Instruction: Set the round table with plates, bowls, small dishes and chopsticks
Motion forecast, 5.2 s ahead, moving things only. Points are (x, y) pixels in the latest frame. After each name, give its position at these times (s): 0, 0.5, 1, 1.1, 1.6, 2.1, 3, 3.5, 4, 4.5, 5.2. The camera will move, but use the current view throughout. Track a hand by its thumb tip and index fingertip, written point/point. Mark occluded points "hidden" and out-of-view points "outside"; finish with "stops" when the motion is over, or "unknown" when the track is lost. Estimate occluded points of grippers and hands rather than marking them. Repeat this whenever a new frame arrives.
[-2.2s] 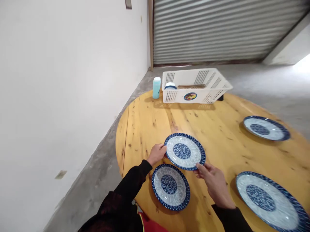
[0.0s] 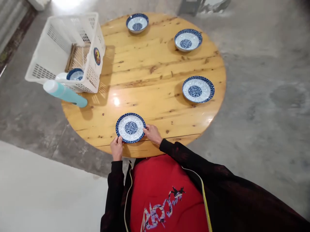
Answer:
blue and white patterned plate: (131, 128) (129, 129) (128, 130) (128, 132) (126, 128) (125, 129) (122, 124) stops
blue and white patterned plate: (198, 90) (198, 90) (198, 90) (198, 90) (198, 90) (198, 90) (198, 90) (198, 90) (195, 89) (194, 97) (194, 100)
left hand: (121, 136)/(120, 143) (120, 135)/(119, 142) (118, 137)/(117, 144) (118, 138)/(117, 145) (115, 134)/(115, 140) (114, 134)/(114, 140) (114, 132)/(114, 137) (115, 131)/(115, 133) (118, 133)/(118, 135) (118, 132)/(119, 134) (118, 133)/(120, 136)
right hand: (143, 129)/(144, 133) (142, 129)/(144, 133) (143, 132)/(144, 135) (142, 132)/(144, 135) (139, 129)/(140, 132) (138, 129)/(139, 133) (135, 126)/(135, 130) (182, 106)/(181, 109) (195, 100)/(196, 100) (194, 108)/(195, 109) (196, 113)/(193, 114)

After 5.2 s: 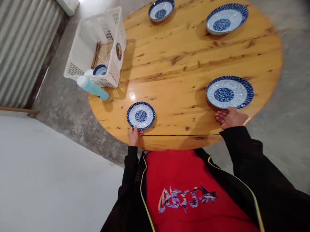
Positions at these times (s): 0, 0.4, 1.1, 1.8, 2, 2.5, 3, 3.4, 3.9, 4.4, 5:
blue and white patterned plate: (228, 93) (229, 91) (229, 91) (229, 91) (229, 91) (229, 91) (233, 91) (232, 92) (239, 88) stops
left hand: (136, 125)/(137, 128) (134, 123)/(136, 128) (133, 124)/(134, 127) (127, 131)/(130, 132) (147, 138)/(148, 138) (237, 124)/(231, 128) (232, 100)/(227, 108) (224, 102)/(222, 110) (221, 87)/(214, 91) (240, 31)/(242, 34) (230, 32)/(239, 28)
right hand: (228, 109)/(224, 110) (183, 117)/(183, 119) (153, 119)/(153, 122) (184, 134)/(185, 137) (204, 139)/(204, 142) (298, 160)/(281, 158) outside/(304, 131) outside/(295, 89) (307, 22)/(301, 30) (246, 4)/(242, 10) (237, 11)/(235, 16)

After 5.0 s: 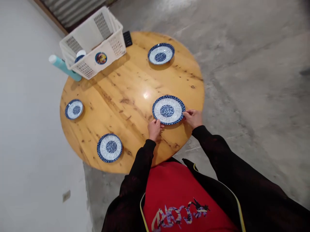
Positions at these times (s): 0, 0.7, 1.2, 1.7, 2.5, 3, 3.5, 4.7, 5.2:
left hand: (160, 119)/(162, 123) (146, 136)/(147, 140) (119, 157)/(124, 161) (115, 157)/(118, 159) (134, 150)/(137, 153) (173, 142)/(172, 146) (241, 129)/(243, 132) (210, 31)/(213, 30) (199, 6)/(201, 6)

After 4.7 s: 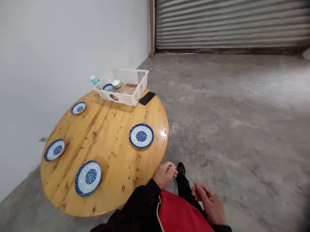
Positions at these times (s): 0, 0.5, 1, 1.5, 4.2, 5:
stack of blue and white bowls: (108, 89) (108, 89) (108, 89) (108, 89) (105, 115) (102, 128)
blue and white patterned bowl: (108, 87) (108, 87) (108, 87) (108, 87) (101, 112) (98, 127)
left hand: (174, 167)/(176, 170) (191, 139)/(193, 141) (174, 116)/(176, 118) (144, 110)/(145, 110) unknown
right hand: (196, 183)/(194, 184) (215, 135)/(211, 139) (189, 112)/(187, 117) (168, 87)/(169, 93) (108, 114)/(106, 113) (105, 128)/(103, 127)

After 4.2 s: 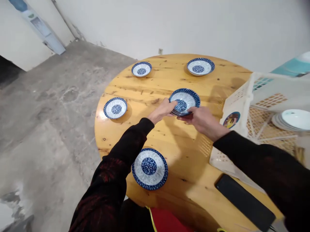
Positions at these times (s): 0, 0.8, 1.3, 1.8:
stack of blue and white bowls: (183, 108) (166, 105) stops
blue and white patterned bowl: (184, 102) (166, 101) (167, 99) (167, 97)
right hand: (186, 111)/(186, 108) (166, 107)/(167, 105) (174, 104)/(175, 105) (175, 102)/(174, 104)

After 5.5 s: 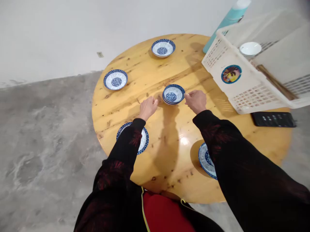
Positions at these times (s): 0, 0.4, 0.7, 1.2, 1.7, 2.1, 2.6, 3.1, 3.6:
blue and white patterned bowl: (173, 94) (175, 95) (161, 108) (134, 135) stops
left hand: (156, 101)/(156, 105) (167, 91)/(166, 91) unknown

